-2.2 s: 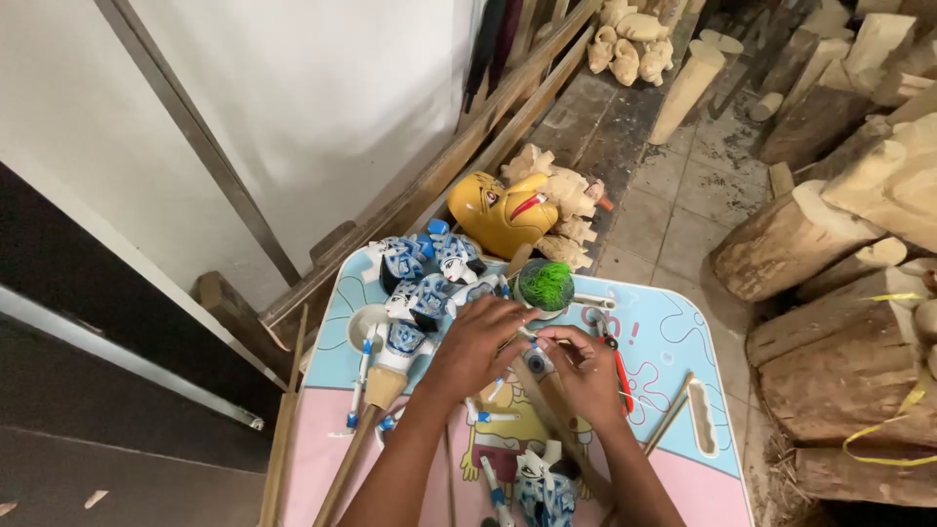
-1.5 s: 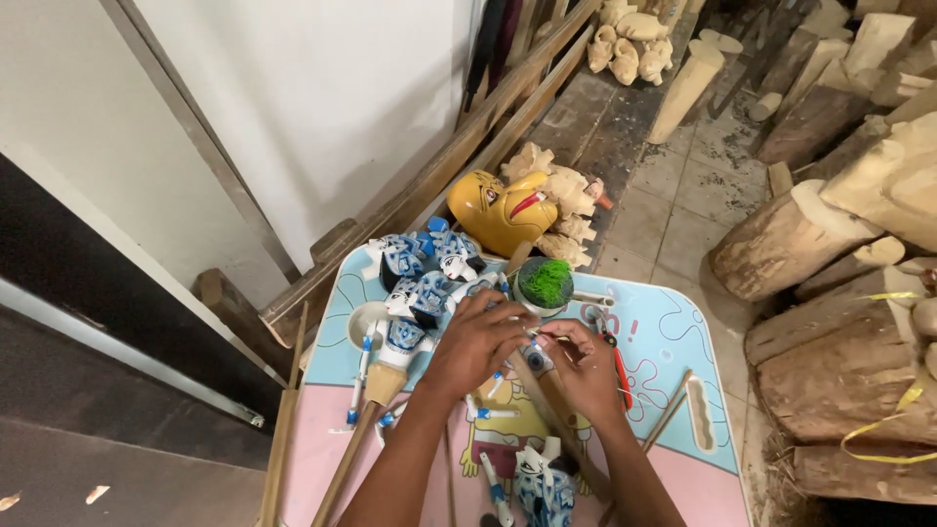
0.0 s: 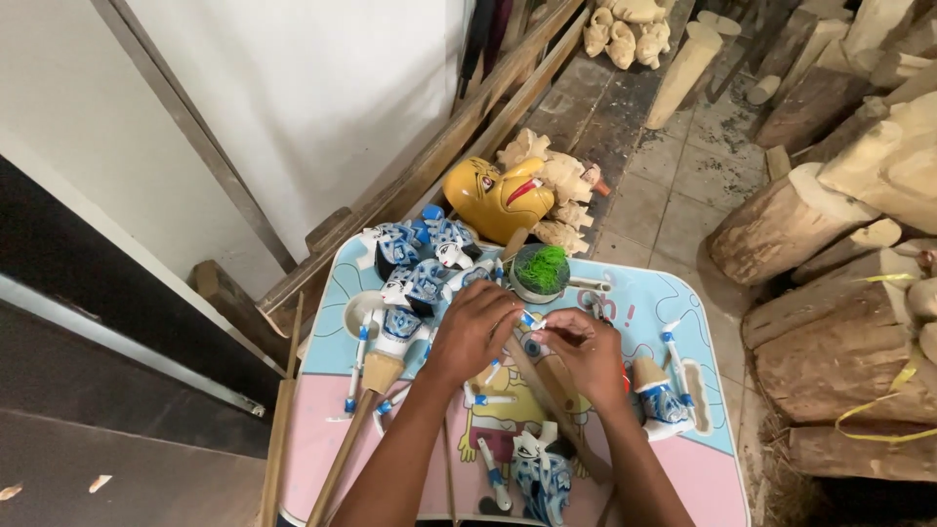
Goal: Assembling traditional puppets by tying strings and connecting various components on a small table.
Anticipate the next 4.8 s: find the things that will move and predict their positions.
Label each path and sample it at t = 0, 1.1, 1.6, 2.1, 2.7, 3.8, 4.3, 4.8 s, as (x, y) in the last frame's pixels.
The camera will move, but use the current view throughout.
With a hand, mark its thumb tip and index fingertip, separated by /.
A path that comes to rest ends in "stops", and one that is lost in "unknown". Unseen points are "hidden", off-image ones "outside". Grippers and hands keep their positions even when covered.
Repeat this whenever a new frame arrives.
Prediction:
white and blue jointed puppet arm: (529, 319) (524, 316) (528, 314) (526, 313) (502, 286) stops
left hand: (517, 311)/(523, 310) (515, 308)/(520, 306) (529, 326)/(536, 304) (528, 324)/(531, 291) (529, 321)/(530, 326) (543, 329)/(550, 329) (547, 325)/(560, 319) (548, 325)/(561, 316)
right hand: (536, 331)/(543, 322) (546, 328)/(540, 323) (546, 331)/(538, 321) (548, 344)/(549, 337) (566, 329)/(560, 323) (555, 323)/(551, 325) (582, 311)/(577, 310) (581, 311)/(575, 310)

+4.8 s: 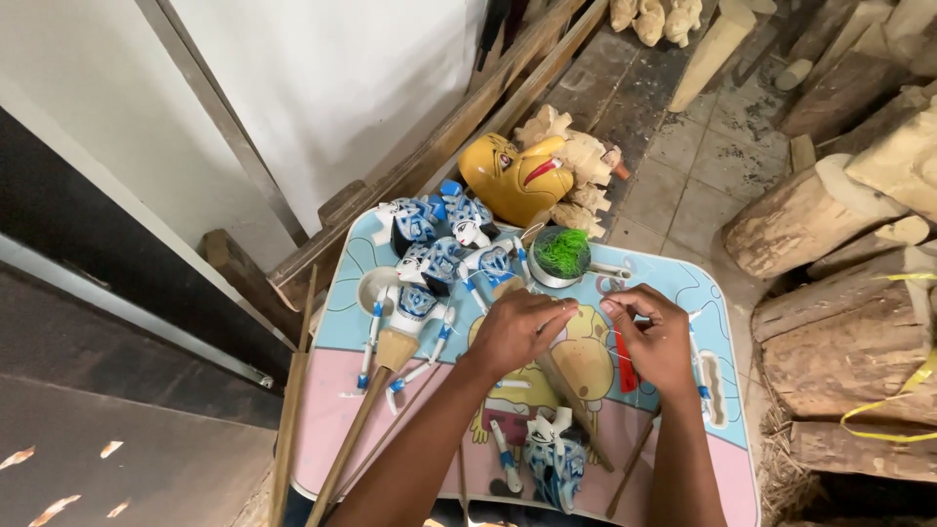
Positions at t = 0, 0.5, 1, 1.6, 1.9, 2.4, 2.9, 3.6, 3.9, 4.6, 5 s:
blue and white puppet torso with arms and short wooden base: (685, 394) (685, 394) (685, 394) (676, 385) (677, 385) (671, 376) (663, 375) (677, 337) (681, 352) stops
thin brown wooden control rod: (634, 457) (634, 457) (634, 457) (662, 470) (667, 473) (673, 471) (673, 470) (699, 433) (710, 442) stops
thin wooden control rod with pale tip: hidden hidden hidden hidden hidden hidden (658, 422) (658, 422) (658, 422) (707, 432) (677, 297)
thin white string: (590, 306) (620, 343) (621, 345) (619, 346) (618, 345) (616, 348) (613, 338) (614, 338) (613, 340) (615, 350) (609, 337)
right hand: (607, 300)/(601, 299) (629, 318)/(628, 296) (691, 358)/(682, 347) (669, 339)/(682, 334) (672, 342)/(680, 338) (652, 331)/(662, 326) (653, 336)/(649, 311) (642, 344)/(647, 304) (646, 363)/(652, 352) (668, 354)/(666, 334) (644, 304)/(620, 314)

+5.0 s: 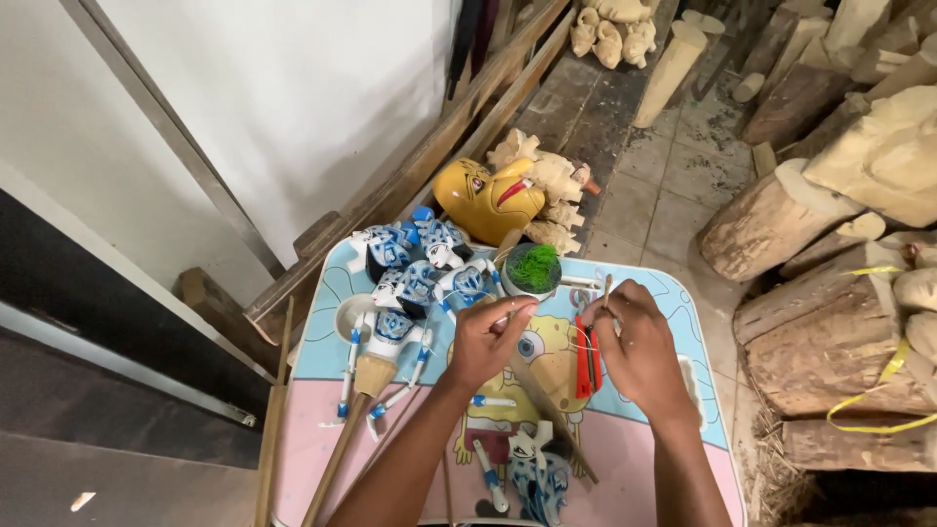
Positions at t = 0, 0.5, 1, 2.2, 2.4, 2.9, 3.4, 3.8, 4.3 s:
thin wooden control rod with pale tip: (608, 297) (592, 307) (577, 317) (539, 308) (547, 308) (549, 306) (549, 311) (556, 316) (568, 309)
thin white string: (577, 346) (544, 299) (542, 303) (545, 311) stops
right hand: (607, 312)/(586, 323) (544, 320)/(555, 293) (553, 307)/(551, 303) (558, 308)/(557, 307) (553, 307)/(560, 315) (552, 310)/(550, 309) (560, 310)/(557, 315) (560, 312)/(558, 320) (556, 318)/(554, 304)

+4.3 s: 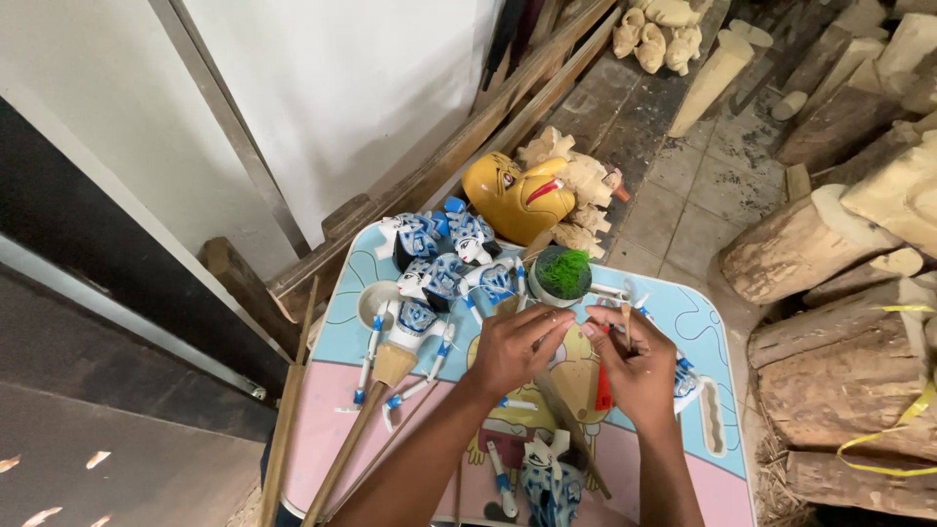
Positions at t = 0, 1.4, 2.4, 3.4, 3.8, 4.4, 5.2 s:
thin wooden control rod with pale tip: (627, 328) (611, 337) (595, 325) (581, 330) stops
thin white string: (580, 321) (581, 318) (564, 304) stops
left hand: (566, 321)/(578, 315) (563, 321)/(579, 316) (555, 310)/(556, 306) (552, 308)/(552, 303) (554, 307)/(553, 302) (555, 308)/(555, 303) (559, 311)/(560, 299)

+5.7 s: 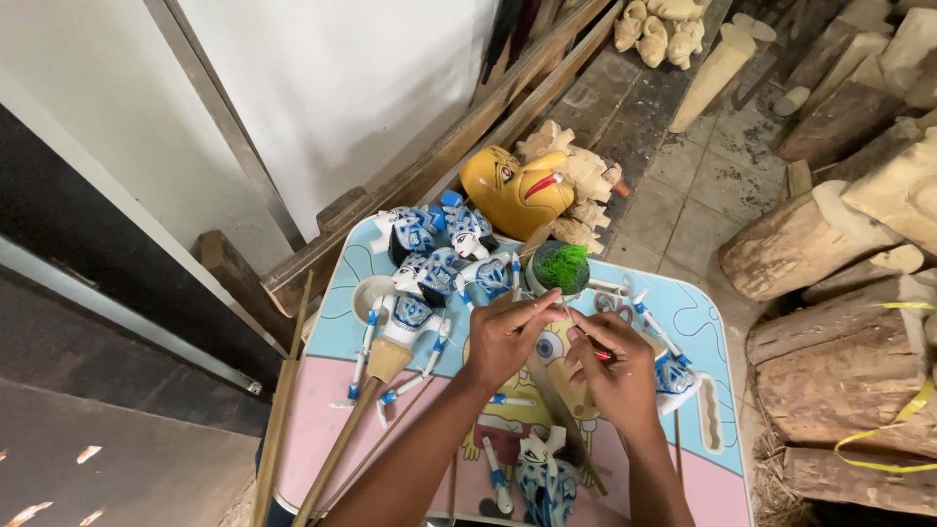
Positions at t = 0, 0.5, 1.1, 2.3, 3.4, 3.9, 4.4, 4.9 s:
thin wooden control rod with pale tip: (581, 334) (592, 384) (595, 369) (609, 358) (582, 341) (579, 374) (577, 387) (578, 393)
thin white string: (562, 306) (572, 304) (582, 322) (591, 349) (570, 324) (562, 328) (558, 326) (554, 324)
left hand: (551, 308)/(558, 288) (561, 311)/(568, 293) (574, 330)/(574, 316) (565, 329)/(574, 330) (556, 333)/(562, 332) (552, 333)/(553, 322) (547, 333)/(556, 313) (546, 335)/(550, 320)
right hand: (575, 334)/(573, 306) (579, 333)/(582, 300) (611, 311)/(598, 310) (666, 320)/(651, 318) (583, 324)/(580, 316) (561, 323)/(561, 321) (567, 321)/(562, 317) (563, 329)/(554, 321)

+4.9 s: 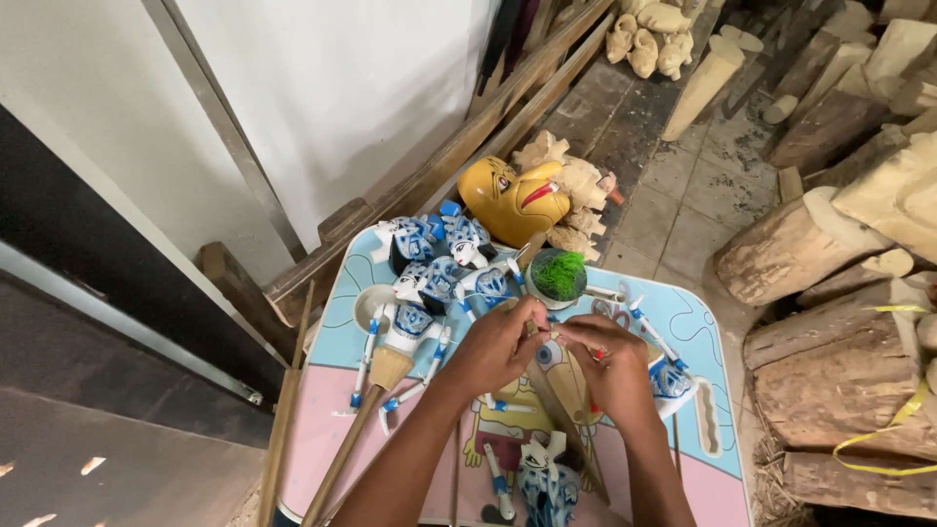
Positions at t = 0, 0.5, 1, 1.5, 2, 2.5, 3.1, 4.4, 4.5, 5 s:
thin wooden control rod with pale tip: (575, 395) (574, 396) (581, 404) (579, 409) (580, 402) (581, 397) (580, 398) (580, 393) (574, 372) (578, 379)
white and blue jointed puppet arm: (518, 280) (517, 283) (516, 282) (515, 281) (518, 282) (517, 283) (518, 283) (535, 308) (535, 309) (525, 293)
left hand: (543, 338)/(547, 323) (546, 340)/(546, 327) (545, 337)/(545, 323) (542, 323)/(547, 327) (539, 318)/(546, 322) (535, 322)/(546, 325) (536, 322)/(548, 320) (545, 325)/(550, 330) stops
right hand: (560, 332)/(551, 324) (559, 327)/(554, 322) (553, 325)/(548, 324) (557, 319)/(552, 323) (553, 322)/(548, 320) (541, 331)/(542, 317) (554, 325)/(554, 318) (566, 330)/(556, 325) (574, 325)/(562, 319) (604, 324)/(596, 322)

